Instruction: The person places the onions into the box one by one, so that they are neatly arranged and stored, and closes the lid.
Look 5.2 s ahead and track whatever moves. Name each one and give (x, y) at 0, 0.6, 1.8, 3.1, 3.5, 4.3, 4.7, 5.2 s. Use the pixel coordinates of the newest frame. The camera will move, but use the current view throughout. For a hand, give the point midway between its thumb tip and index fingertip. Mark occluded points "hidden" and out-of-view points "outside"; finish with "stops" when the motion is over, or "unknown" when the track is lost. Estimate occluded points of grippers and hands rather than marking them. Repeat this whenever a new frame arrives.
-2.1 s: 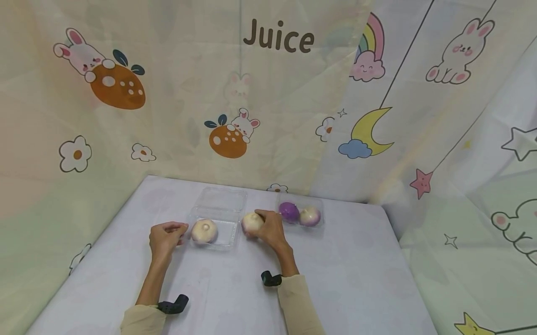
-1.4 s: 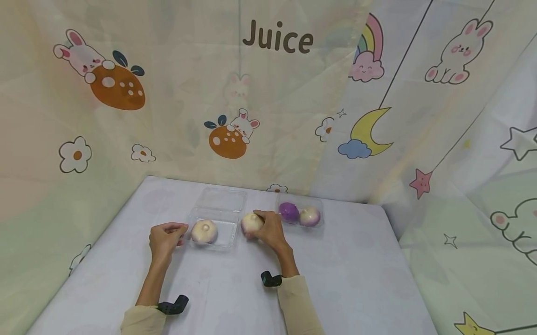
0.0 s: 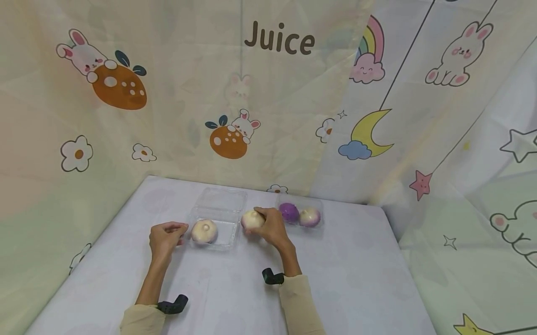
pale onion with purple tinge: (253, 221) (250, 220) (235, 221) (223, 229) stops
right hand: (251, 221) (249, 220) (232, 222) (219, 230) stops

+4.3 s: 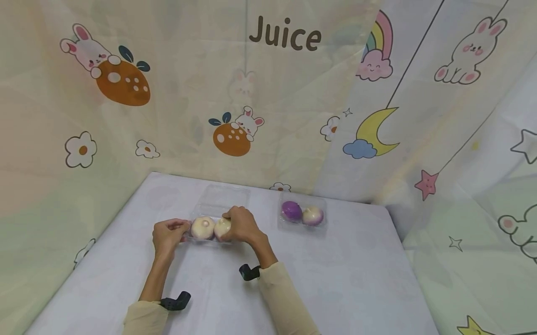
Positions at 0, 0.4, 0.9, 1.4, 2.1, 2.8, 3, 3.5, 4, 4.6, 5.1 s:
right hand: (221, 229) (221, 228) (222, 229) (223, 229) (223, 222) (246, 199) (249, 201) (247, 204) (249, 200) stops

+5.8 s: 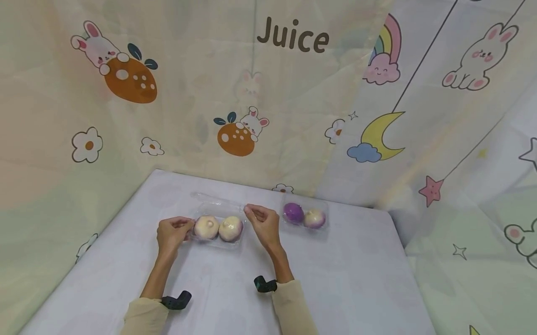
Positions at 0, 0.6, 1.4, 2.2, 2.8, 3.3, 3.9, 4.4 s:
left hand: (192, 223) (189, 223) (189, 225) (190, 227) (190, 230) (192, 236) (194, 234) (197, 232)
right hand: (246, 209) (242, 221) (240, 226) (242, 240) (238, 246) (239, 244) (240, 243) (243, 240)

